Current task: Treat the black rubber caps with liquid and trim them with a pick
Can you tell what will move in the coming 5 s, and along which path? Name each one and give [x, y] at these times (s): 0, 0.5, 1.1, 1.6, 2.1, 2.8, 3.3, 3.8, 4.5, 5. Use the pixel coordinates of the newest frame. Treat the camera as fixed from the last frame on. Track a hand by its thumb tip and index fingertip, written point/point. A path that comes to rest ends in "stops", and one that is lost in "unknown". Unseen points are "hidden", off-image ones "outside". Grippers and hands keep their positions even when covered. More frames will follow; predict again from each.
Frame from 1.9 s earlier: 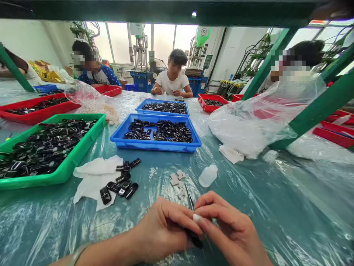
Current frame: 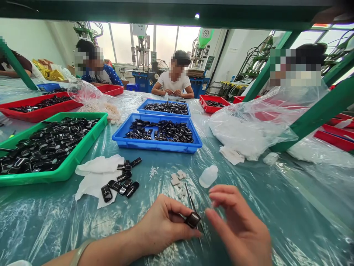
black rubber cap: [192, 220] [193, 218] [194, 221] [195, 225] [195, 225] [195, 227] [196, 230] [196, 231] [196, 233] [198, 235]
translucent squeeze bottle: [209, 176] [207, 178] [213, 198] [213, 202] [213, 202] [214, 203] [215, 205] stops
left hand: [205, 238]/[203, 226] [206, 241]/[204, 225] [202, 241]/[205, 230] [202, 246]/[206, 234] [201, 245]/[207, 233] [203, 247]/[208, 234] [202, 250]/[208, 238] [202, 252]/[207, 239] [202, 253]/[207, 242] [203, 256]/[208, 246]
right hand: [210, 205]/[211, 195] [203, 182]/[203, 172] [224, 196]/[208, 189] [225, 198]/[206, 194] [226, 198]/[208, 196] [228, 199]/[210, 199] [229, 200]/[210, 200] [229, 201]/[210, 202] [228, 203]/[210, 205] [224, 204]/[210, 206]

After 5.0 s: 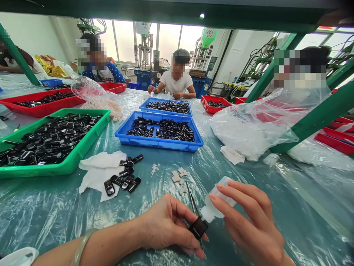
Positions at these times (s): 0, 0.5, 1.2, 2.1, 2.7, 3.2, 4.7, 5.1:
translucent squeeze bottle: [218, 200] [217, 200] [217, 201] [217, 201] [217, 200] [218, 201] [214, 198] [214, 182]
right hand: [225, 200]/[211, 200] [229, 197]/[210, 197] [230, 198]/[211, 198] [230, 199]/[211, 199] [230, 198]/[211, 197] [231, 198]/[211, 198] [220, 195]/[210, 188] [209, 186]/[211, 175]

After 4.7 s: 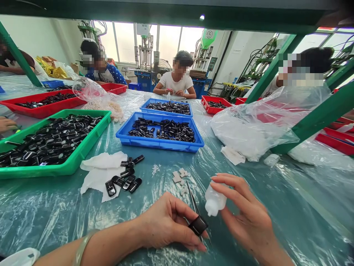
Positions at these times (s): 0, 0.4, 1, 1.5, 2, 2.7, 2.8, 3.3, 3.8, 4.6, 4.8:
black rubber cap: [199, 226] [198, 232] [197, 228] [192, 209] [184, 194] [176, 184] [177, 184] [186, 196] stops
translucent squeeze bottle: [215, 198] [215, 182] [213, 178] stops
left hand: [205, 246]/[209, 234] [206, 249]/[210, 233] [205, 244]/[209, 229] [201, 227]/[201, 213] [194, 205]/[193, 197] [187, 191]/[184, 187] [187, 191]/[185, 188] [196, 205]/[194, 202] [196, 205]/[194, 205] stops
right hand: [221, 195]/[211, 188] [210, 186]/[212, 176] [208, 182]/[212, 170] [211, 181]/[220, 166] [201, 199]/[194, 193] [185, 188]/[185, 198] [185, 190]/[187, 199] [196, 191]/[193, 194] [192, 197]/[183, 193] [187, 194]/[184, 188] [188, 193]/[186, 188]

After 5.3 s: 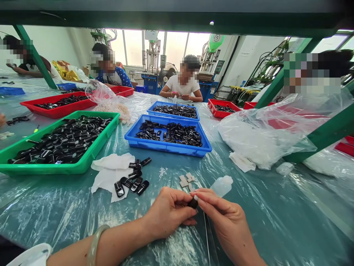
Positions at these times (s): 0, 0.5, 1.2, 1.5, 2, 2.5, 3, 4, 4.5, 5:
black rubber cap: [193, 203] [194, 204] [178, 173] [170, 169] [160, 159] [167, 167] [186, 193] [191, 201] stops
left hand: [200, 210]/[201, 213] [200, 214]/[199, 217] [186, 177]/[185, 178] [170, 158]/[176, 168] [155, 147]/[165, 157] [161, 152]/[174, 164] [194, 199]/[194, 201] [200, 208]/[197, 210] [199, 206]/[196, 209] [198, 205]/[195, 210]
right hand: [199, 200]/[195, 195] [197, 206]/[194, 201] [195, 202]/[190, 183] [186, 202]/[176, 198] [170, 172]/[165, 172] unknown

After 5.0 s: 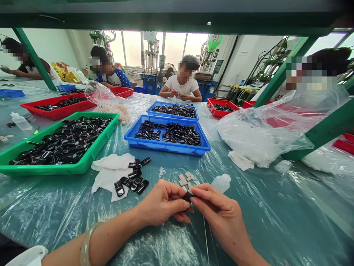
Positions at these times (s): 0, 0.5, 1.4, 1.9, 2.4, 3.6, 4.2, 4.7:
black rubber cap: [188, 197] [188, 198] [133, 138] [94, 133] hidden hidden hidden hidden
black rubber cap: hidden hidden hidden hidden hidden [165, 166] [182, 198] [182, 197]
left hand: [196, 203]/[194, 207] [196, 204]/[194, 209] [139, 140]/[140, 141] [84, 131]/[95, 129] [115, 133]/[111, 129] [165, 168]/[164, 168] [190, 189]/[183, 194] [189, 184]/[183, 196]
right hand: [193, 198]/[188, 193] [193, 199]/[188, 196] [186, 205]/[183, 192] unknown

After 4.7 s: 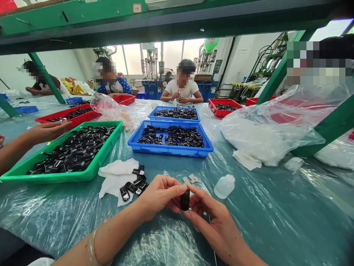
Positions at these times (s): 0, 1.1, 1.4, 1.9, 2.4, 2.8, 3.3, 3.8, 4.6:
translucent squeeze bottle: [224, 186] [224, 186] [224, 186] [222, 180] [212, 194] [211, 196] [211, 197] [211, 199] [213, 201]
black rubber cap: [185, 199] [184, 193] [184, 193] [187, 197] [195, 211] [195, 214] [196, 216] stops
left hand: [190, 186]/[186, 199] [189, 193]/[185, 190] [190, 192]/[185, 189] [193, 196]/[189, 194] [201, 214]/[196, 209] [202, 217]/[199, 213] [203, 219]/[198, 214] [203, 220]/[199, 214] [203, 221]/[201, 218]
right hand: [190, 209]/[184, 185] [219, 177]/[251, 152] [220, 184]/[229, 163] [212, 184]/[212, 176] [223, 189]/[203, 178] [226, 190]/[203, 180] [224, 190]/[202, 183] [221, 190]/[202, 185] [222, 190]/[203, 188]

